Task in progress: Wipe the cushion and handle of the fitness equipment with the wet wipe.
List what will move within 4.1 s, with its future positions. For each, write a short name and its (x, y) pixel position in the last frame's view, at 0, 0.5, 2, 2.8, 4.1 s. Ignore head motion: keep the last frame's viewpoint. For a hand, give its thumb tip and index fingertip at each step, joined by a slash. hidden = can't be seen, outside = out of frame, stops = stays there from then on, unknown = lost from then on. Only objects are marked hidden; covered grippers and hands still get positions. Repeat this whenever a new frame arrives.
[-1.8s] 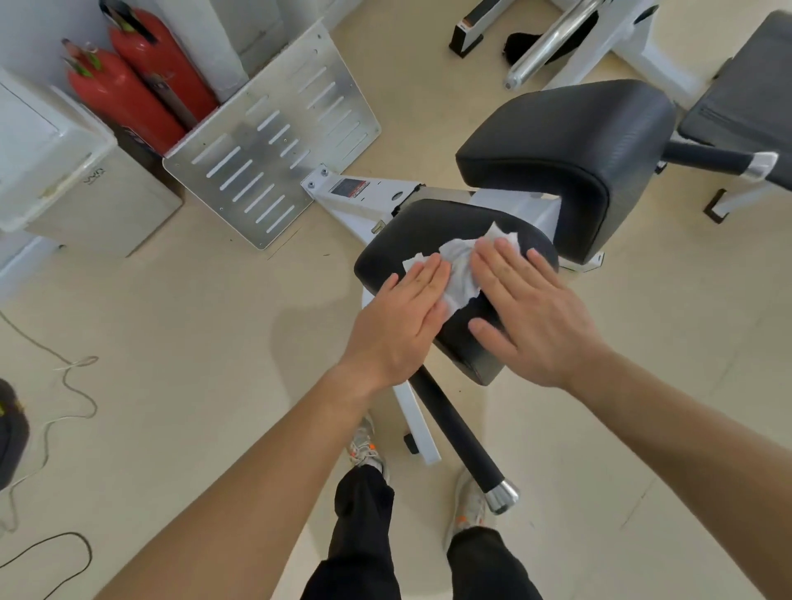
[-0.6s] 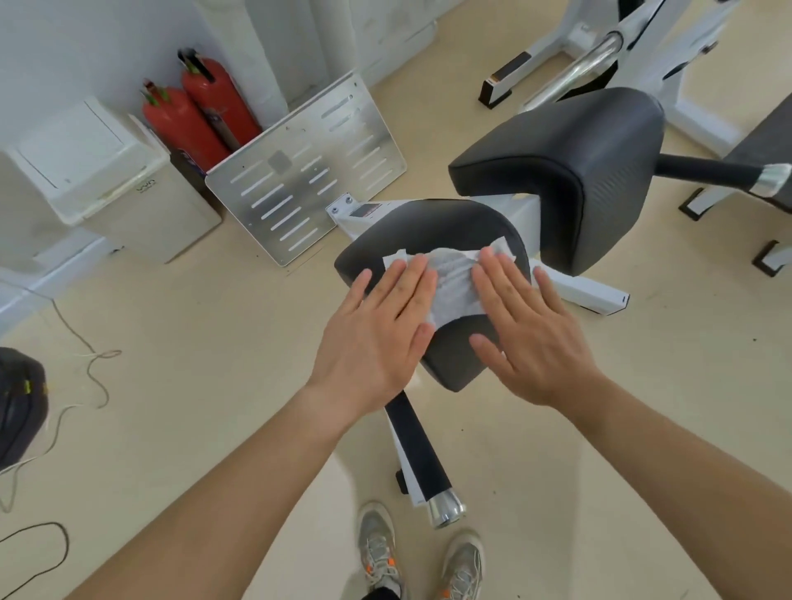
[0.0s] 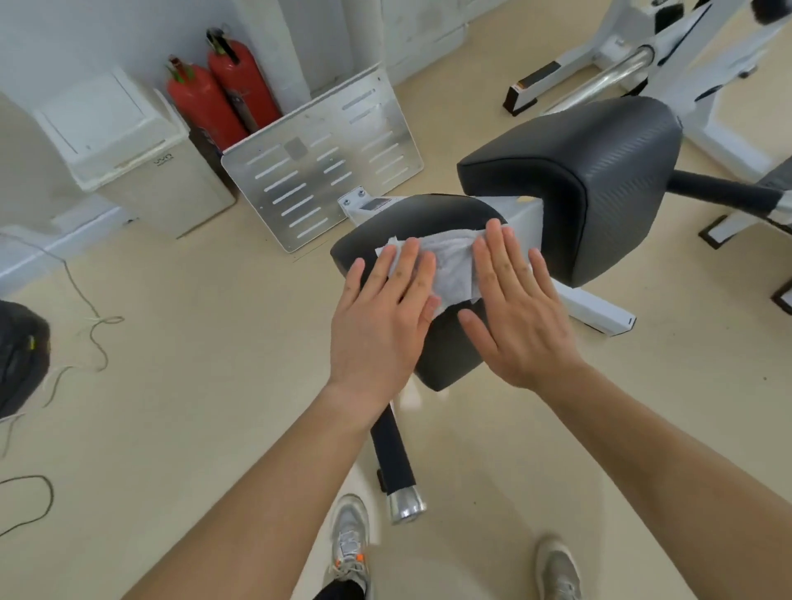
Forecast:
white wet wipe: (452, 264) (437, 285) (489, 299) (466, 340) (504, 301)
left hand: (430, 292)/(418, 252) (409, 319)/(403, 276) (467, 336)/(465, 297) (461, 376)/(438, 347) (503, 343)/(491, 306)
right hand: (463, 300)/(482, 237) (454, 318)/(460, 252) (500, 331)/(508, 279) (492, 355)/(483, 315) (508, 322)/(515, 270)

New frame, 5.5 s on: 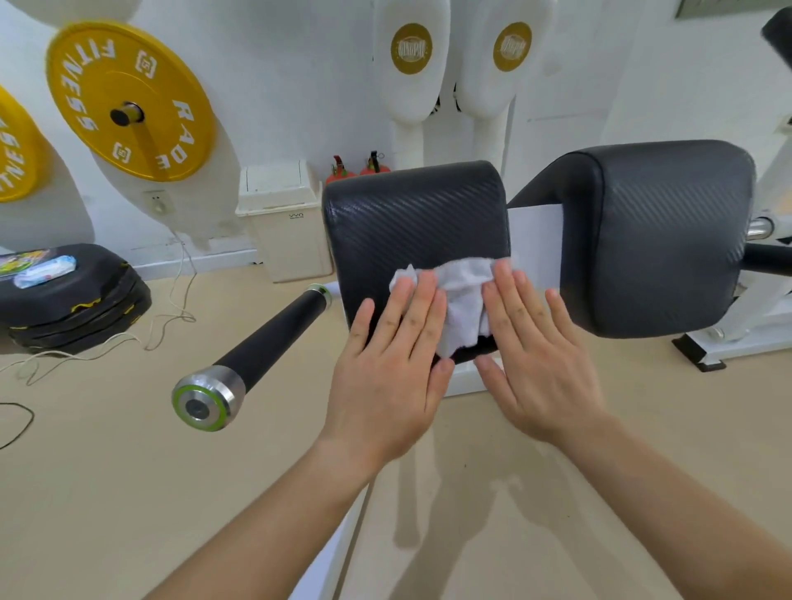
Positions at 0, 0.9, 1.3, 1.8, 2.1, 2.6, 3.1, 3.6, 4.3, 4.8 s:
white wet wipe: (460, 299) (436, 318) (439, 312) (450, 323) (371, 338) (244, 350) (268, 334) (245, 341) (242, 341) (239, 334)
left hand: (440, 352)/(427, 290) (410, 369)/(402, 306) (400, 340)/(409, 301) (402, 331)/(414, 332) (316, 334)/(334, 319) (214, 356)/(219, 352) (266, 327)/(255, 328) (244, 341)/(228, 348) (228, 335)/(231, 312) (245, 345)/(231, 336)
right hand: (483, 347)/(498, 281) (460, 355)/(462, 294) (470, 323)/(469, 307) (484, 323)/(471, 325) (411, 336)/(391, 323) (290, 362)/(253, 354) (286, 325)/(263, 320) (265, 334)/(236, 332) (273, 335)/(245, 330) (257, 312)/(240, 308)

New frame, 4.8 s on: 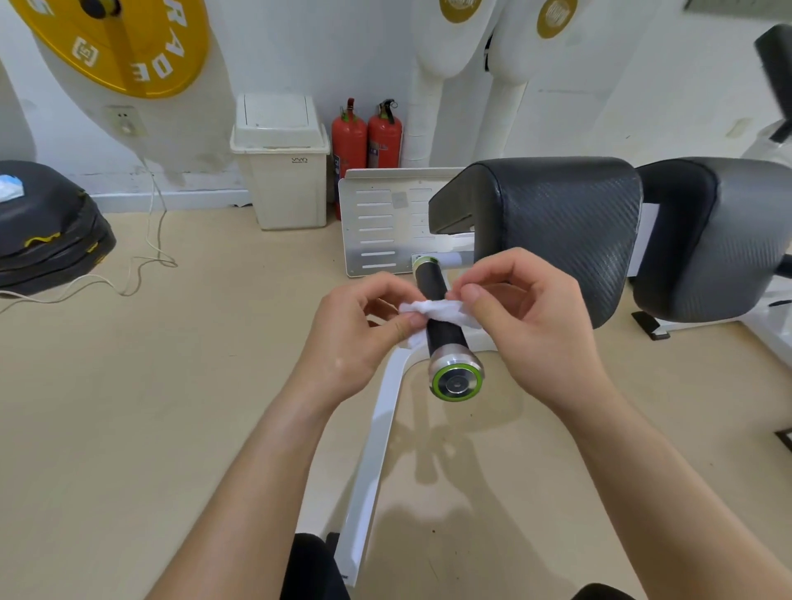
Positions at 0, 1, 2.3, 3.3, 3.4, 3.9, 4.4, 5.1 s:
white wet wipe: (441, 312) (441, 305) (446, 264) (442, 288) (447, 289) (456, 287) (459, 288) (437, 263)
left hand: (427, 320)/(428, 313) (430, 301)/(426, 304) (440, 275)/(437, 266) (440, 273)/(445, 279) (443, 281)/(443, 282) (457, 281)/(455, 283) (455, 275)/(452, 274) (430, 264)/(428, 268)
right hand: (466, 293)/(465, 291) (449, 336)/(452, 344) (448, 277)/(434, 256) (461, 291)/(443, 283) (473, 299)/(451, 285) (497, 320)/(469, 292) (501, 317)/(477, 301) (503, 311)/(479, 291)

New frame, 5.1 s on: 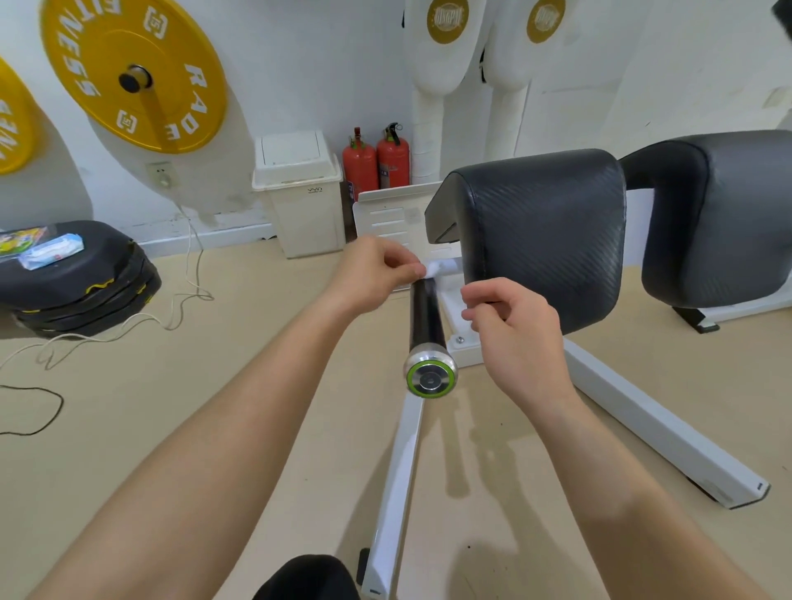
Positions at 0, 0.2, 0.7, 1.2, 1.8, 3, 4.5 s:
white wet wipe: (427, 270) (402, 327) (411, 297) (430, 274) (445, 320) (441, 298) (444, 299)
left hand: (421, 271)/(419, 275) (405, 338)/(409, 341) (406, 313)/(407, 310) (421, 280)/(419, 272) (387, 281)/(402, 280) (376, 293)/(392, 289) (394, 270)/(411, 271)
right hand: (488, 309)/(462, 292) (479, 314)/(452, 298) (452, 303)/(426, 289) (459, 294)/(442, 269) (451, 331)/(450, 324) (457, 327)/(444, 304) (478, 325)/(425, 298)

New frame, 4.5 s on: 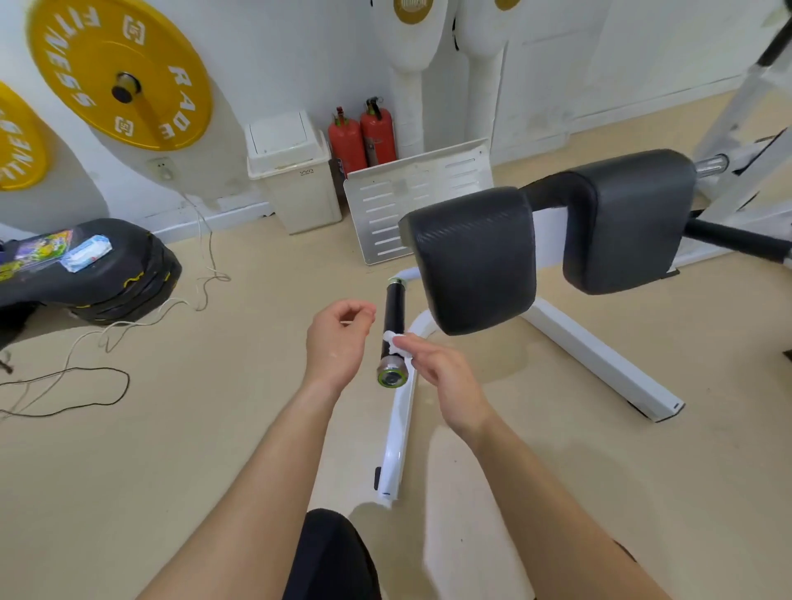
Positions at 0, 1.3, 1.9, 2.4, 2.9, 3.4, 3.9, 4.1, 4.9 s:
white wet wipe: (392, 339) outside (686, 38) (667, 13) (621, 33) (617, 34) (574, 91) (593, 142) (603, 146)
left hand: (366, 313)/(376, 313) outside (655, 36)/(655, 22) (638, 11)/outside (587, 30)/(584, 33) (593, 22)/(587, 22) (559, 86)/(559, 91) (576, 148)/(575, 155) (613, 149)/(586, 158)
right hand: (410, 355)/(383, 337) outside (710, 36)/(684, 37) (675, 12)/(676, 15) (639, 8)/(629, 27) (611, 38)/(613, 28) (589, 81)/(586, 94) (605, 142)/(608, 150) (633, 131)/(593, 149)

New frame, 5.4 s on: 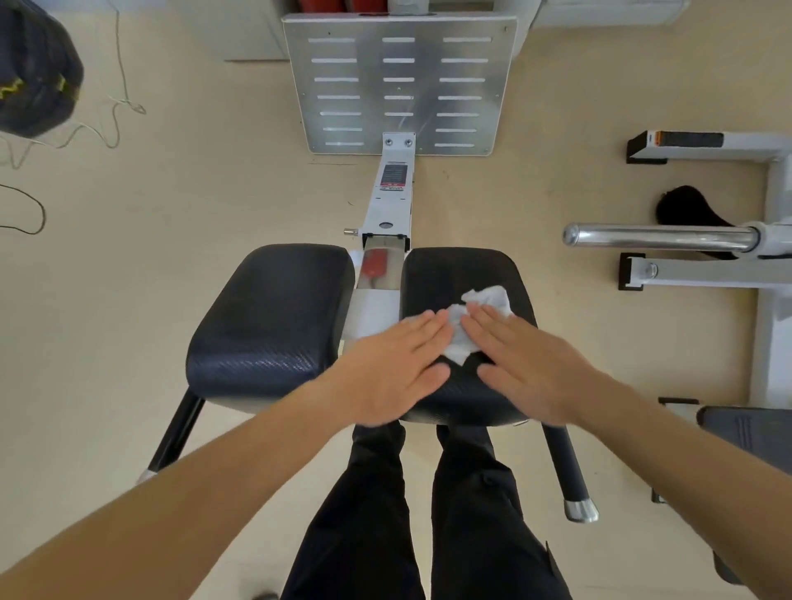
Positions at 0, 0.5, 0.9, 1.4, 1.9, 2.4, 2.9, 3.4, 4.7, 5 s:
white wet wipe: (468, 322) (451, 249) (451, 296) (495, 266) (508, 283) (509, 277) (506, 363) (475, 378) (463, 455) (448, 404)
left hand: (445, 364)/(449, 317) (436, 260)/(438, 240) (424, 330)/(431, 294) (478, 279)/(479, 260) (488, 293)/(488, 271) (485, 296)/(485, 273) (472, 407)/(478, 347) (442, 430)/(436, 368) (400, 444)/(396, 436) (388, 401)/(373, 380)
right hand: (481, 361)/(466, 307) (460, 270)/(451, 244) (471, 334)/(449, 288) (502, 294)/(481, 267) (522, 307)/(503, 277) (517, 313)/(497, 278) (508, 419)/(499, 354) (471, 435)/(479, 372) (521, 443)/(511, 437) (498, 384)/(499, 366)

